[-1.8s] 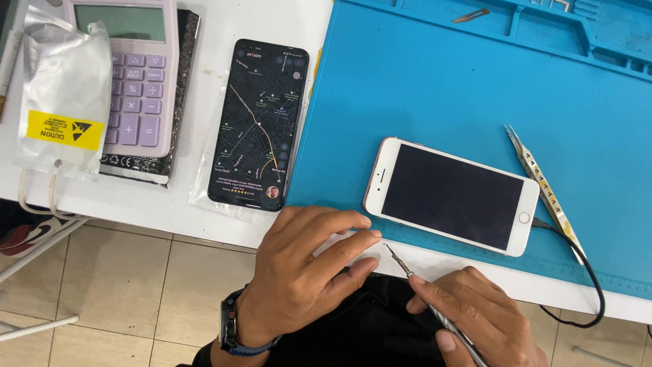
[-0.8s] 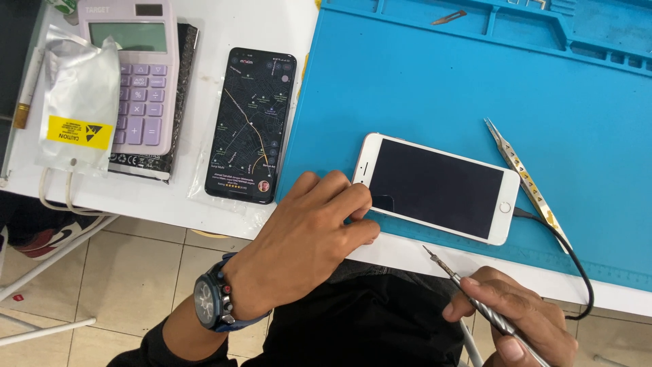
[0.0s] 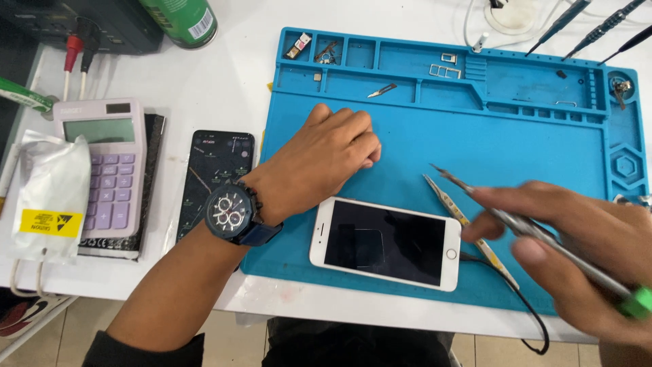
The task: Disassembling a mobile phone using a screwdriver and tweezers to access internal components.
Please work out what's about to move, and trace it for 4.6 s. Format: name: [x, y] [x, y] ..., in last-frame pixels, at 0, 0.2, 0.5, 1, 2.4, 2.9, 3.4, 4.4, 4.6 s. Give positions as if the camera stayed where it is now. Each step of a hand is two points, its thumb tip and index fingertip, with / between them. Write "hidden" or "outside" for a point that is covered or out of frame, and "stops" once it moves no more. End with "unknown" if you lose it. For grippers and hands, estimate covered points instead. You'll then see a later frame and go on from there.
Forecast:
silver screwdriver with green cap: [540, 236] [469, 167] [442, 182] [429, 181] [473, 194] [473, 194] [473, 195] [473, 201] [471, 200]
left hand: [366, 151]/[363, 164] [355, 156]/[359, 165] [347, 164]/[346, 154] [336, 148]/[343, 153] [374, 152]/[375, 172] [367, 153]/[369, 172] [376, 180]/[375, 189] [349, 170]/[338, 126] [347, 167]/[329, 130]
right hand: [519, 240]/[470, 182] [454, 173]/[429, 147] [429, 194]/[413, 170] [419, 195]/[403, 172] [456, 205]/[439, 181] [453, 203]/[436, 178] [455, 204]/[434, 179] [450, 209]/[432, 189] [451, 208]/[431, 187]

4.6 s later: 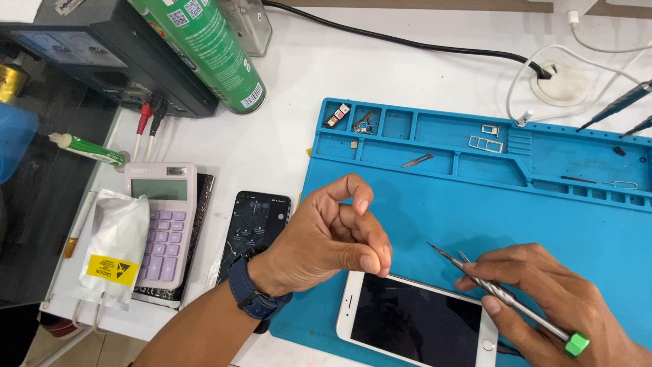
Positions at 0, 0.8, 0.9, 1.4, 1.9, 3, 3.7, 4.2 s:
silver screwdriver with green cap: [506, 298] [506, 292] [510, 287] outside outside outside stops
left hand: [374, 263]/[359, 215] [379, 263]/[364, 226] [379, 259]/[363, 227] [397, 240]/[375, 226] [395, 237]/[374, 223] [387, 235]/[372, 220] [403, 244]/[385, 236] [402, 246]/[382, 237]
right hand: [484, 299]/[463, 271] [485, 295]/[465, 265] [489, 293]/[471, 260] outside outside outside outside outside

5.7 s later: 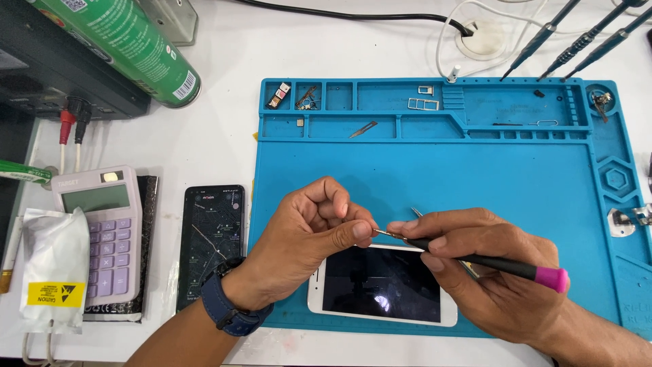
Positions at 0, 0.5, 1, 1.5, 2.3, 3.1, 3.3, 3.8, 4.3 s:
black screwdriver with pink cap: [477, 257] [478, 254] [476, 255] [462, 298] [414, 273] [439, 255] [442, 245] [448, 242] [449, 244]
left hand: [364, 224]/[345, 218] [365, 225]/[344, 217] [365, 226]/[345, 219] [335, 215]/[315, 211] [292, 305]/[277, 328] [305, 297]/[296, 311] [305, 288]/[299, 300] [299, 278]/[321, 267] [318, 267]/[327, 258]
right hand: [431, 258]/[442, 254] [433, 257]/[445, 249] [431, 258]/[444, 250] [423, 269]/[413, 254] [387, 328]/[394, 276] [414, 296]/[417, 254] [414, 278]/[418, 243] [415, 270]/[418, 237] [416, 272]/[420, 240]

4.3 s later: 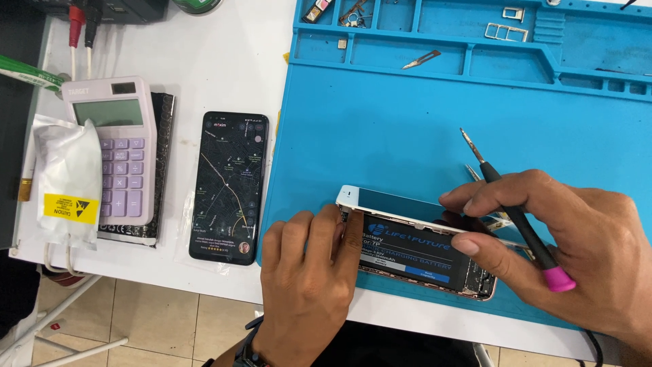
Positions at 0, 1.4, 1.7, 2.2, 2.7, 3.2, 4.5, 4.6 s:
black screwdriver with pink cap: [515, 212] [512, 215] [511, 217] [513, 218] [449, 257] [391, 293] [388, 274] [386, 273]
white iPhone: [418, 247] [418, 247] [422, 244] [417, 243] [408, 247] [385, 230] [372, 220] [381, 223]
left hand: [344, 219]/[355, 209] [352, 217]/[334, 212] [350, 218]/[333, 213] [343, 222]/[328, 200] [334, 222]/[394, 185] [342, 218]/[339, 228] [343, 199]/[372, 151] [345, 200]/[388, 157]

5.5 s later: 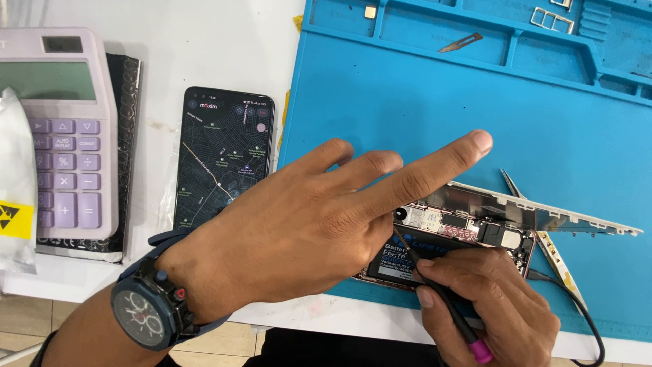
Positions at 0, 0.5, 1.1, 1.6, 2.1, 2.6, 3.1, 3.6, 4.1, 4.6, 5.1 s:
black screwdriver with pink cap: [440, 292] [437, 291] [449, 295] [456, 295] [464, 309] stops
white iPhone: [448, 242] [447, 242] [456, 243] [465, 244] [465, 242] [482, 250] [476, 250] [474, 250] [472, 251] stops
left hand: [390, 207]/[465, 159] [389, 201]/[469, 158] [395, 191]/[377, 219] [403, 203]/[373, 227] [401, 230]/[378, 246] [418, 237]/[405, 249] [416, 239]/[399, 250] [414, 240]/[400, 246] [412, 238]/[405, 244] [410, 236]/[409, 241] [403, 248]/[403, 246]
right hand: [421, 281]/[420, 268] [418, 281]/[419, 266] [433, 284]/[433, 274] [438, 290]/[436, 272] [446, 303]/[446, 287] [448, 319]/[451, 299] stops

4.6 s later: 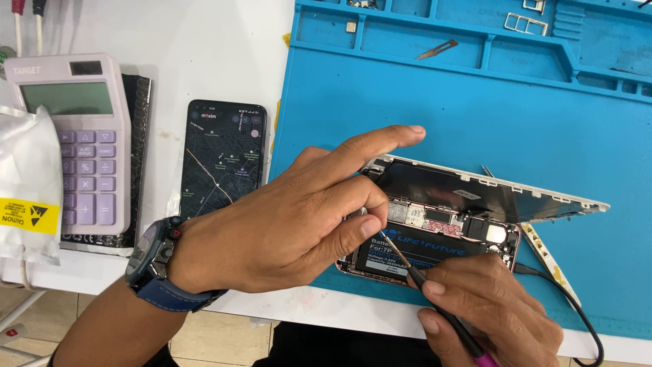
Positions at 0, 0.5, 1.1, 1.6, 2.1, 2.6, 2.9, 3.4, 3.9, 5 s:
black screwdriver with pink cap: [437, 300] [437, 300] [436, 300] [442, 299] [452, 280] [443, 272] [443, 272] [443, 276] [551, 334] [459, 259]
white iPhone: [433, 236] [433, 236] [431, 236] [432, 234] [428, 236] [428, 235] [427, 236] [423, 236] [417, 238] [401, 235]
left hand: [374, 221]/[382, 230] [376, 236]/[376, 234] [375, 230]/[373, 232] [368, 237]/[386, 224] [350, 219]/[383, 224] [356, 222]/[374, 226] [356, 222]/[372, 227] [359, 227]/[372, 227] [353, 225]/[379, 214] [351, 234]/[370, 221]
right hand: [422, 303]/[427, 283] [422, 303]/[428, 284] [422, 303]/[426, 282] [427, 301]/[441, 283] [438, 272]/[447, 265] [429, 266]/[439, 257] [429, 266]/[439, 257] [431, 270]/[440, 260] [531, 349]/[559, 347] [441, 260]/[422, 217]

